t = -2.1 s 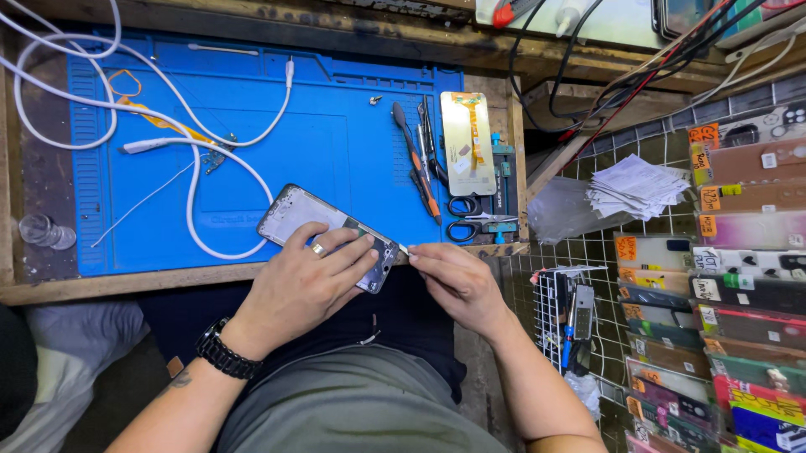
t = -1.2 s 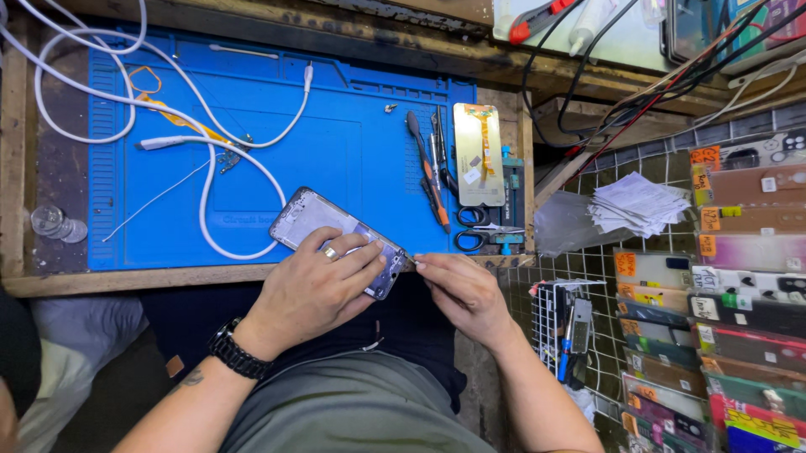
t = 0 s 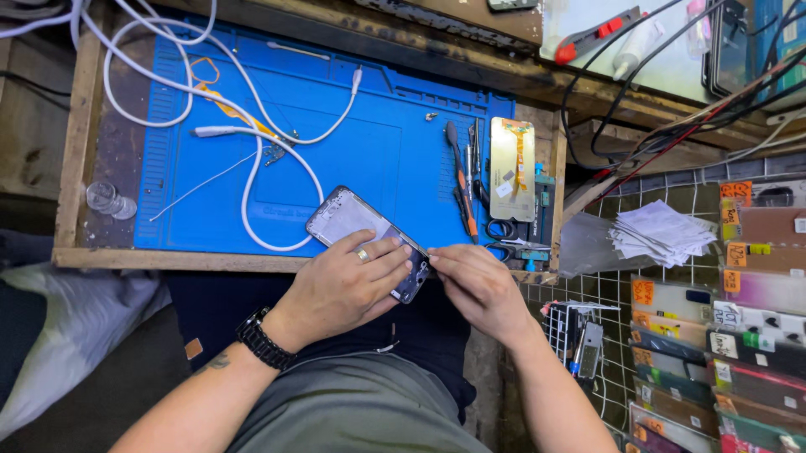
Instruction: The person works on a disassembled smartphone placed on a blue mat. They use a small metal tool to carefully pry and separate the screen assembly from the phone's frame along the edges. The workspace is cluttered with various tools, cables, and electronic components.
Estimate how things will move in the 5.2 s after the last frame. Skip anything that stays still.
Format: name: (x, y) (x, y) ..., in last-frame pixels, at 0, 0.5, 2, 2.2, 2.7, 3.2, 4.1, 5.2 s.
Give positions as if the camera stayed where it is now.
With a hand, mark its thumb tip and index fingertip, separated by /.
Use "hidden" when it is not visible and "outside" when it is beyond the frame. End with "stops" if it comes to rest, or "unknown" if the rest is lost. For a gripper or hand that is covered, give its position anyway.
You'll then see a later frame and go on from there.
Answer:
disassembled smartphone frame: (369, 244) (362, 250) (382, 273) (383, 274) (387, 276) (379, 262) (373, 262) (380, 266)
thin metal pry blade tool: (429, 254) (396, 236) hidden hidden hidden (383, 218) (389, 217) (400, 227)
left hand: (390, 301)/(409, 263) (387, 303)/(402, 268) (407, 327)/(418, 297) (409, 326)/(419, 300) (410, 328)/(423, 300) (405, 316)/(420, 284) (397, 318)/(413, 282) (407, 322)/(422, 288)
right hand: (442, 275)/(432, 258) (409, 257)/(400, 238) (383, 230)/(372, 212) (380, 231)/(372, 208) (384, 230)/(375, 211) (379, 222)/(368, 206) (376, 218)/(368, 201) (381, 229)/(376, 215)

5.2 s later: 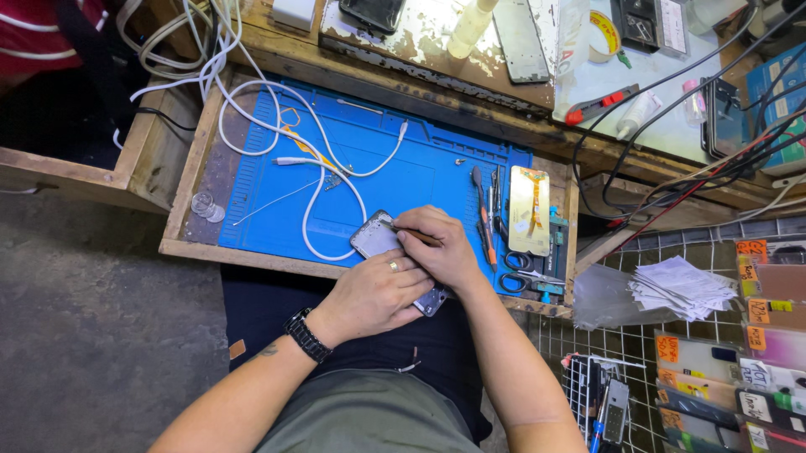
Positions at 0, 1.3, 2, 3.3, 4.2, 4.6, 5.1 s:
disassembled smartphone frame: (398, 263) (417, 311) (416, 302) (408, 302) (404, 304) stops
thin metal pry blade tool: (417, 234) (475, 284) (466, 288) (456, 283) (450, 277) (432, 267) (426, 264)
left hand: (417, 313)/(431, 283) (401, 305)/(429, 282) (401, 295)/(425, 275) (397, 297)/(416, 277) stops
right hand: (401, 234)/(398, 223) (467, 295)/(470, 270) (456, 282)/(453, 267) (452, 283)/(445, 267) (450, 283)/(442, 268) (431, 274)/(421, 259) (423, 272)/(415, 257)

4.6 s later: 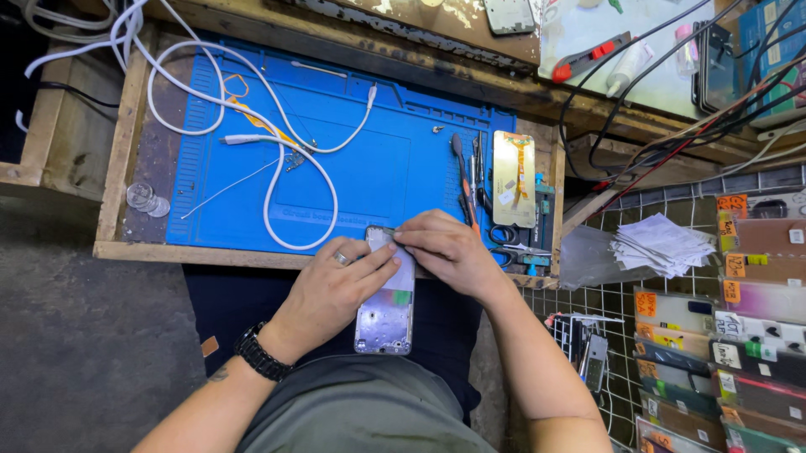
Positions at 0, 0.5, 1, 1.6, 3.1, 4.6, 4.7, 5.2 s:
right hand: (412, 252)/(400, 237) (403, 251)/(394, 235) (390, 249)/(383, 236) (391, 248)/(386, 237) (392, 249)/(388, 238) stops

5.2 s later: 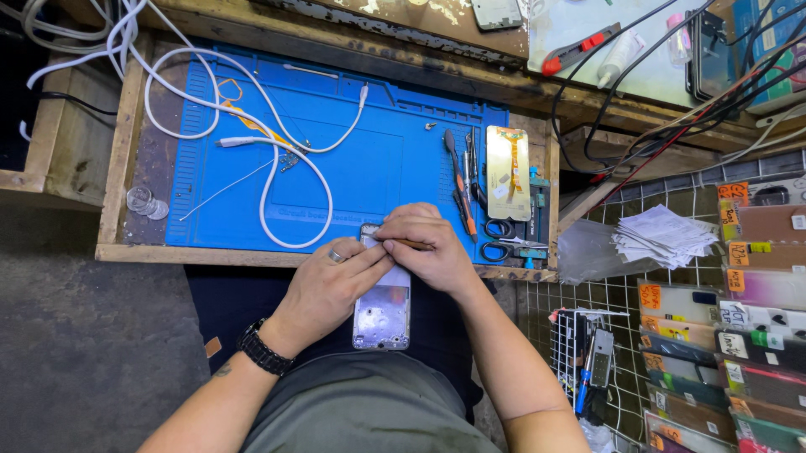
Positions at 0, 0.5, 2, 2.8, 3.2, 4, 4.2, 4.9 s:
disassembled smartphone frame: (383, 287) (384, 286) (384, 287) (399, 240) (403, 243) stops
thin metal pry blade tool: (402, 242) (405, 242) (446, 250) (479, 243) (478, 255) (484, 267) (469, 261) (445, 261)
left hand: (370, 280)/(389, 258) (371, 280)/(391, 257) (369, 282)/(392, 257) (390, 245)/(420, 210) (454, 246)/(448, 235) (404, 325)/(409, 264) (426, 323)/(428, 261) (431, 318)/(426, 237)
right hand: (387, 246)/(381, 236) (387, 247)/(381, 237) (432, 248)/(430, 237) (468, 242)/(471, 226) (469, 255)/(467, 241) (468, 262)/(467, 249) (457, 260)/(459, 244) (438, 257)/(441, 243)

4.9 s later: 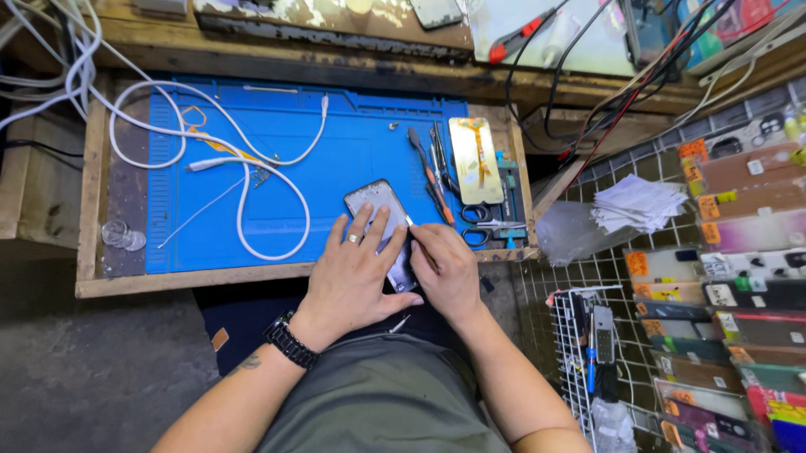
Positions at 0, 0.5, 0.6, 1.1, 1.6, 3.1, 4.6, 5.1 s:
disassembled smartphone frame: (384, 237) (380, 238) (381, 238) (381, 239) (381, 239) (386, 243) (374, 252) (372, 250)
thin metal pry blade tool: (422, 245) (409, 236) (406, 229) (403, 224) (401, 222) (447, 258) (458, 267) (455, 265)
left hand: (417, 304)/(400, 225) (411, 306)/(390, 228) (413, 306)/(389, 226) (412, 306)/(388, 234) (412, 305)/(386, 237) (426, 308)/(405, 251) (424, 299)/(412, 258) (422, 297)/(408, 257)
right hand: (415, 243)/(415, 229) (401, 230)/(401, 217) (397, 223)/(397, 209) (393, 219)/(393, 204) (392, 216)/(392, 202) (440, 258)/(436, 241) (444, 262)/(443, 251) (439, 256)/(439, 247)

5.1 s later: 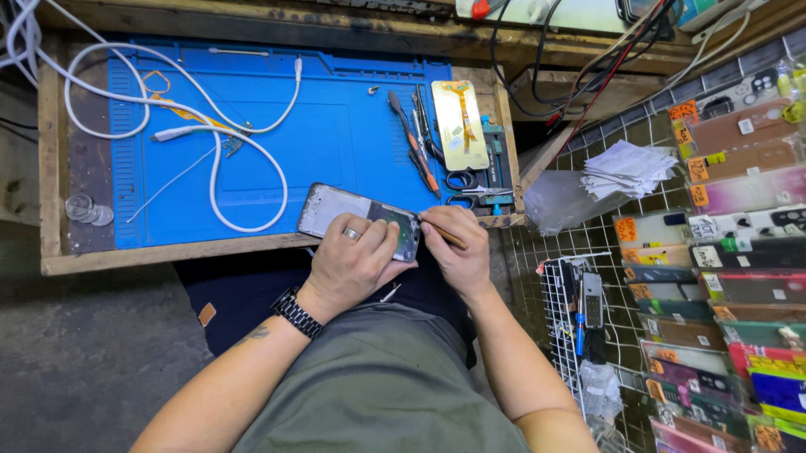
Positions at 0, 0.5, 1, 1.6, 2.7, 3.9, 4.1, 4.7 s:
thin metal pry blade tool: (441, 233) (437, 229) (439, 228) (431, 221) (413, 213) (398, 203) (390, 202) (391, 201)
right hand: (425, 224)/(425, 216) (420, 223)/(421, 214) (421, 223)/(423, 213) (416, 219)/(416, 209) (396, 212)/(397, 201) (384, 205)/(383, 193) (372, 203)/(372, 193) (375, 203)/(373, 191)

